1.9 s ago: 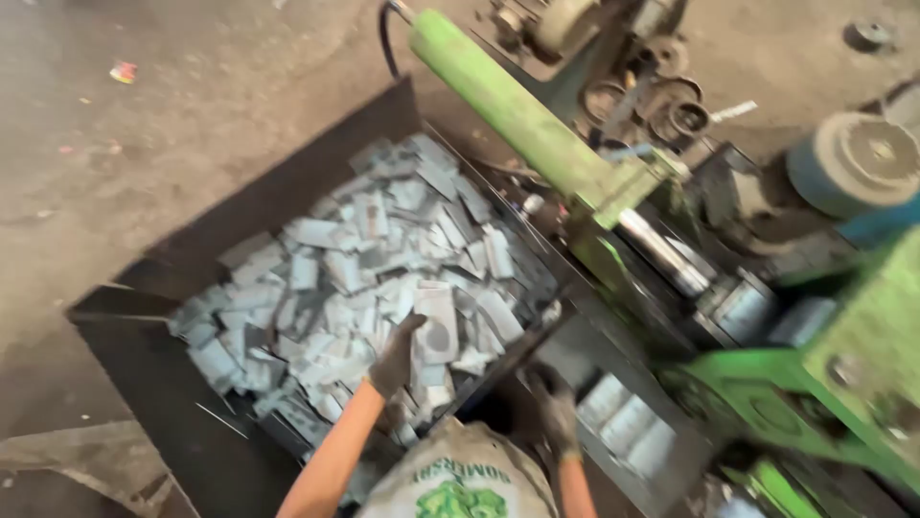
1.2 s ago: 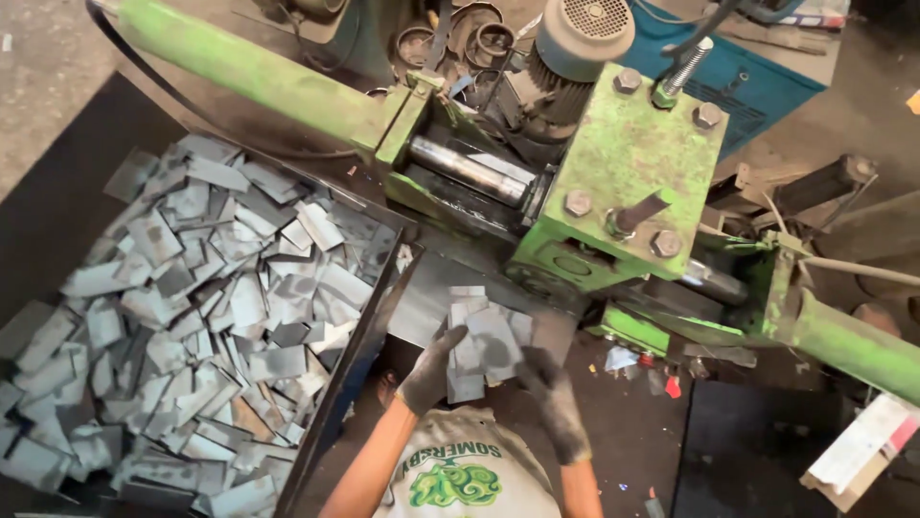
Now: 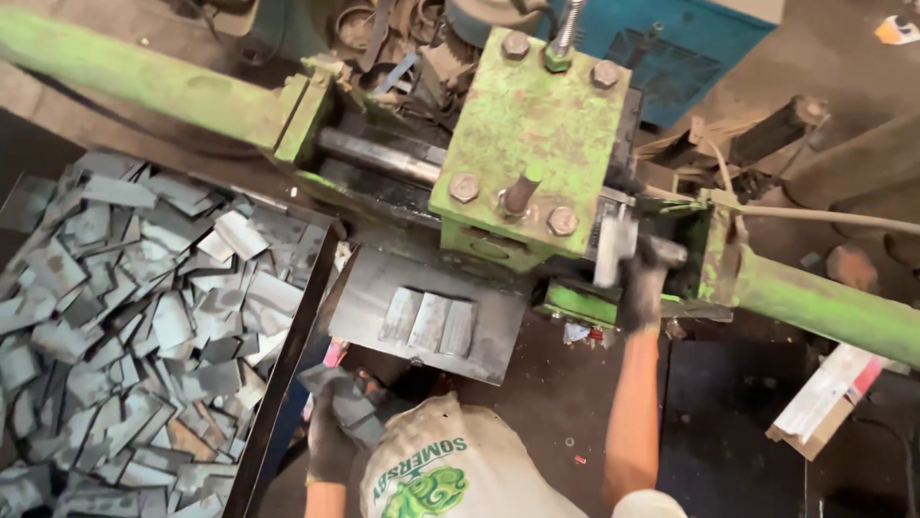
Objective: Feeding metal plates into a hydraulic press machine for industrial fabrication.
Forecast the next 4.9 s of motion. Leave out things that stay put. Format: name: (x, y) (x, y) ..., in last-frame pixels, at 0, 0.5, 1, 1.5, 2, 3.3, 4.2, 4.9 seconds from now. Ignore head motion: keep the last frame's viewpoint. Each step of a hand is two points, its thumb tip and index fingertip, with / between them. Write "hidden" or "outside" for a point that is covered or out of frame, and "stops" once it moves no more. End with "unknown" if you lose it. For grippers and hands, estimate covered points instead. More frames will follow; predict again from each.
stack of grey metal plates: (345, 406) (375, 395) (456, 354) (338, 408) (326, 401) (394, 383) (359, 385) (353, 400)
stamped metal plate: (614, 249) (460, 324) stops
grey metal plate with dark stain: hidden hidden (531, 332) (641, 225) hidden (641, 238) stops
stamped metal plate: hidden hidden (603, 221) (603, 221) (631, 227) (433, 325) stops
left hand: (327, 388)/(343, 375) (366, 379)/(384, 368) (461, 342)/(458, 325) (338, 390)/(344, 380) (316, 383)/(328, 370) (396, 372)/(401, 353) (356, 368)/(371, 355) (347, 387)/(358, 370)
right hand: (623, 257)/(627, 233) (464, 336)/(476, 328) (542, 343)/(536, 341) (636, 231)/(656, 220) (651, 235)/(649, 218) (604, 230)/(624, 215) (570, 186)/(583, 176) (619, 257)/(612, 244)

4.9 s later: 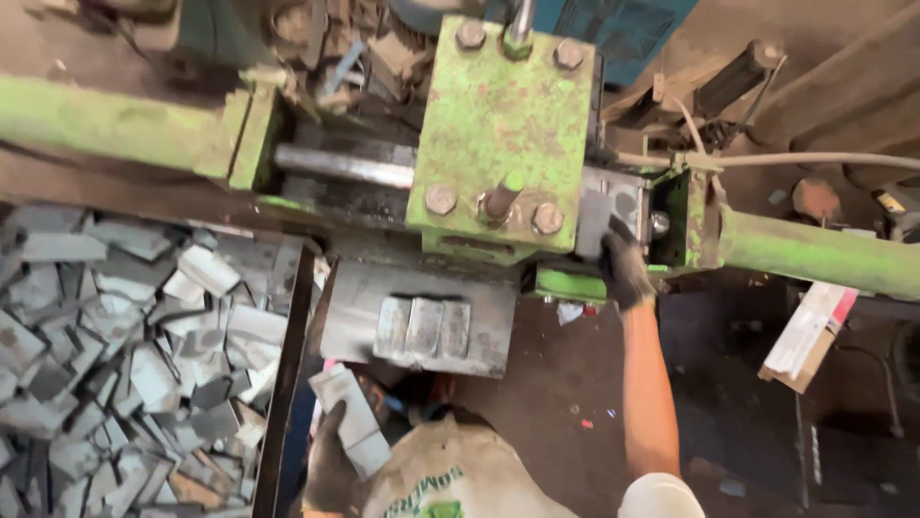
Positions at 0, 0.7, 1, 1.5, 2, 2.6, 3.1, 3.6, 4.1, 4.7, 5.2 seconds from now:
stack of grey metal plates: (349, 417) (302, 486) (329, 439) (367, 354) (346, 398) (356, 397) (359, 400) (359, 397) (354, 399) (353, 405) (367, 406)
flat grey metal plate: (585, 206) (585, 206) (585, 206) (585, 206) (585, 206) (611, 203) (606, 206) (589, 214) stops
stamped metal plate: (592, 223) (379, 316) (390, 333) (395, 325) stops
flat grey metal plate: hidden hidden hidden (561, 290) (561, 202) hidden hidden hidden hidden hidden hidden
left hand: (341, 405)/(350, 385) (274, 479)/(297, 452) (315, 433)/(315, 408) (375, 352)/(371, 332) (340, 389)/(335, 369) (350, 384)/(351, 364) (352, 386)/(355, 367) (354, 380)/(365, 365) (350, 384)/(357, 367) (343, 388)/(346, 369) (343, 390)/(376, 377)
right hand: (600, 235)/(592, 222) (370, 314)/(372, 284) (390, 335)/(389, 305) (550, 305)/(555, 292) (546, 242)/(553, 213) (621, 186)/(626, 165) (605, 222)/(637, 217) (565, 262)/(576, 227) (566, 261)/(581, 231) (559, 248)/(579, 231) (570, 320)/(562, 316)

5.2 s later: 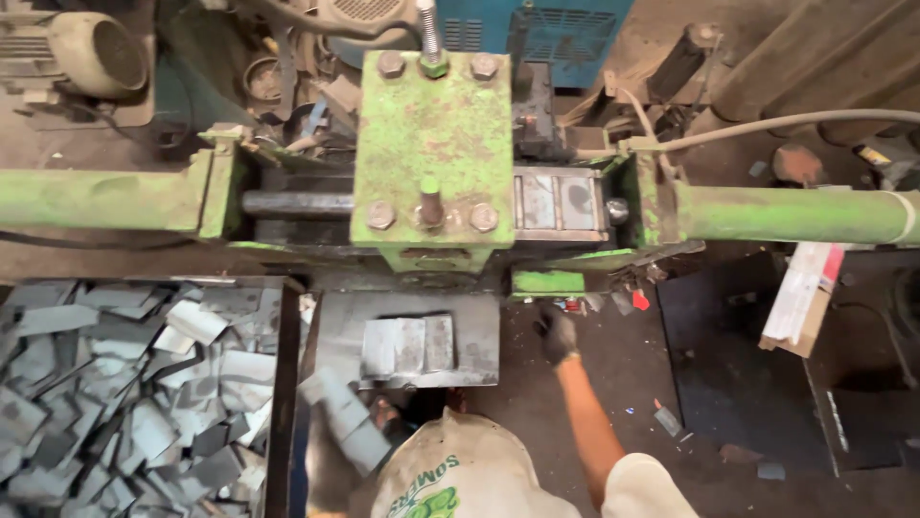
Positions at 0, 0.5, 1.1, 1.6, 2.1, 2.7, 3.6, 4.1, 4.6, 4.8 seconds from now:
stack of grey metal plates: (345, 417) (353, 383) (269, 369) (261, 340) (268, 340) (286, 351) (285, 326) (218, 326) (215, 346) (210, 357)
flat grey metal plate: hidden hidden hidden hidden hidden hidden (271, 177) (271, 177) (288, 173) (322, 161)
flat grey metal plate: hidden hidden hidden hidden hidden (144, 286) (292, 313) (275, 320) hidden hidden
left hand: (318, 404)/(352, 388) (333, 380)/(349, 355) (220, 337)/(245, 327) (215, 337)/(234, 335) (118, 302)/(121, 292) (90, 288)/(105, 271) (240, 343)/(258, 344) (191, 314)/(227, 307) (188, 320)/(226, 319) (184, 336)/(217, 336)
right hand: (549, 307)/(541, 305) (371, 352)/(368, 335) (278, 349)/(293, 337) (269, 342)/(269, 318) (263, 330)/(263, 327) (280, 378)/(277, 336) (290, 312)/(290, 303) (195, 312)/(219, 296) (267, 179)/(286, 159) (305, 173)/(313, 151)

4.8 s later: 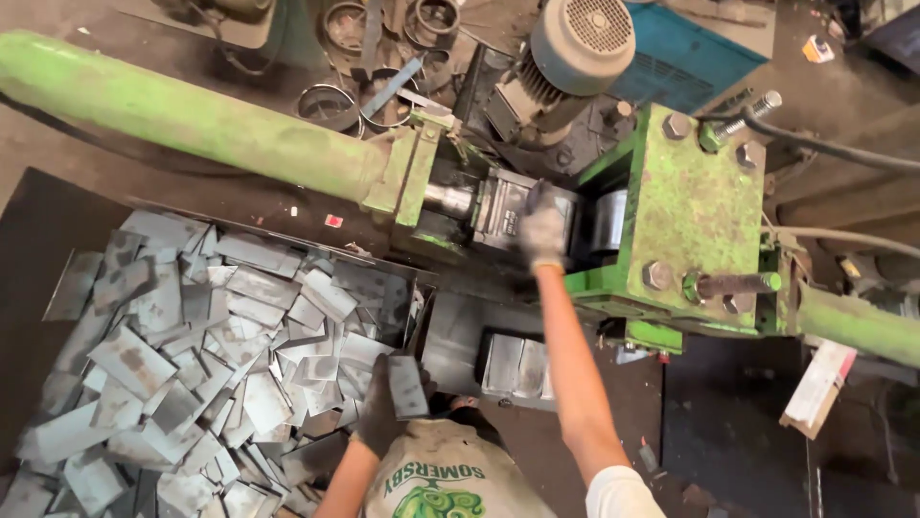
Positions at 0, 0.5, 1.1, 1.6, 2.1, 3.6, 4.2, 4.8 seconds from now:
stack of grey metal plates: (407, 386) (428, 330) (410, 369) (396, 396) hidden hidden hidden hidden
grey metal plate with dark stain: hidden hidden (592, 201) (592, 201) (592, 201) (579, 374) (550, 358) (550, 358)
flat grey metal plate: hidden (566, 204) (566, 204) (545, 222) (559, 346) (530, 357) stops
flat grey metal plate: (543, 209) (518, 366) (510, 358) (505, 352) stops
flat grey metal plate: hidden hidden hidden hidden (501, 244) (542, 211) stops
flat grey metal plate: hidden hidden hidden hidden hidden (531, 249) (565, 222) (552, 217)
left hand: (383, 358)/(411, 362) (419, 323)/(423, 306) (470, 215)/(468, 210) (394, 374)/(406, 376) (509, 228)/(503, 207) (562, 227)/(540, 217) (587, 210)/(569, 196) (524, 348)/(513, 324)
right hand: (530, 218)/(540, 197) (514, 367)/(541, 353) (500, 295)/(512, 278) (556, 240)/(561, 204) (542, 354)/(572, 343) (576, 371)/(593, 365) (619, 395)/(625, 383) (660, 388)/(652, 382)

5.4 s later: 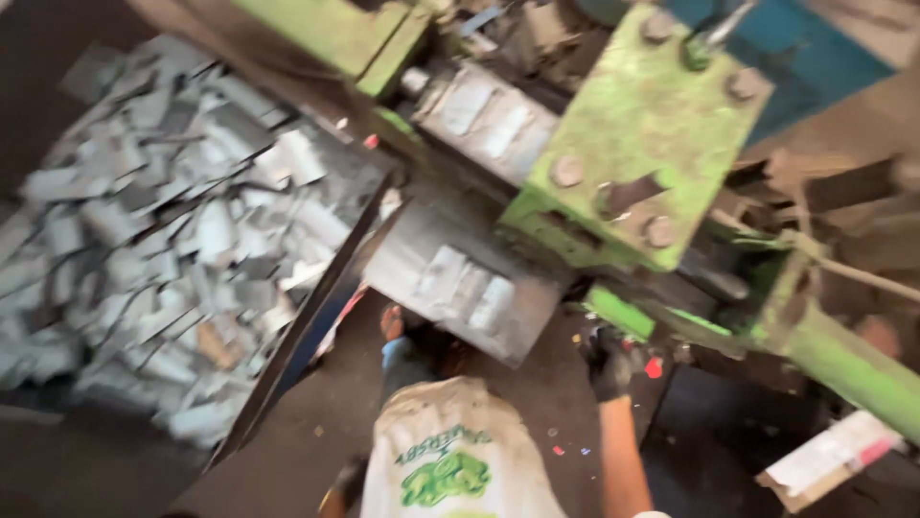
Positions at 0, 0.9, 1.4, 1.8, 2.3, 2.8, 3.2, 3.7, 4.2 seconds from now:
flat grey metal plate: (535, 147) hidden hidden hidden hidden hidden hidden (644, 203) (521, 286)
small bunch of grey metal plates: hidden hidden (225, 66) (220, 51) (282, 224) (415, 257) (470, 279) (437, 330) (386, 342)
left hand: (371, 438)/(373, 441) (213, 238)/(218, 226) (245, 68)/(232, 34) (229, 56)/(227, 51) (238, 205)/(275, 203) (423, 254)/(434, 244) (456, 266)/(465, 242) (425, 303)/(437, 291) (365, 312)/(380, 314)
right hand: (602, 335)/(607, 323) (303, 292)/(309, 282) unknown

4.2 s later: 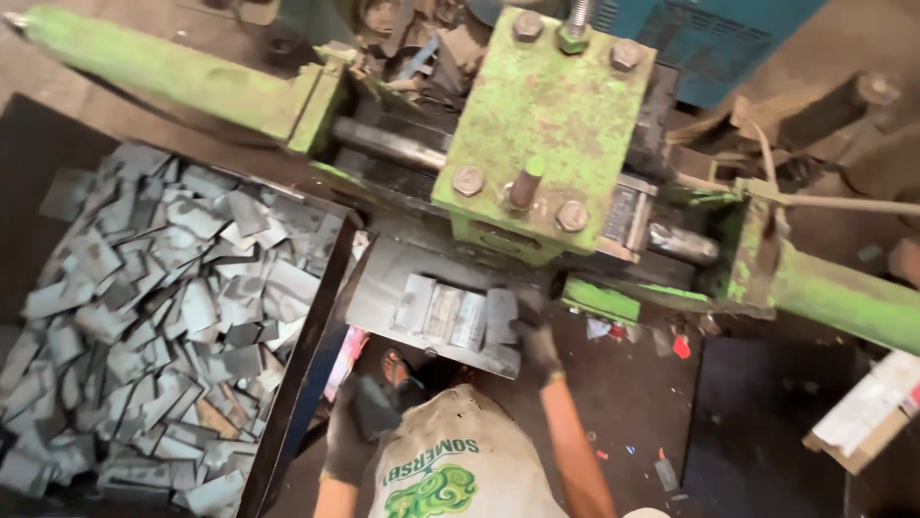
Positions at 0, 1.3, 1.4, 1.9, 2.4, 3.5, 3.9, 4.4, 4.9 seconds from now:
flat grey metal plate: hidden hidden hidden hidden hidden (617, 200) (433, 310) (391, 308) (407, 311)
flat grey metal plate: hidden (620, 206) (626, 209) (470, 318) hidden hidden hidden hidden hidden
flat grey metal plate: (500, 317) (468, 318) (468, 318) hidden hidden hidden hidden hidden hidden
small bunch of grey metal plates: (374, 407) (379, 381) (374, 380) (351, 404) (465, 348) (391, 387) (363, 403) (354, 430) hidden
left hand: (347, 383)/(364, 380) (360, 357)/(373, 348) (354, 354)/(371, 346) (325, 382)/(339, 375) (455, 336)/(448, 313) unknown
right hand: (512, 321)/(517, 301) (599, 214)/(625, 201) (615, 209)/(636, 197) (487, 317)/(489, 297) (492, 365)/(487, 351) (628, 200)/(631, 183) (454, 287)/(456, 263) (398, 302)/(402, 273) (538, 332)/(538, 315)

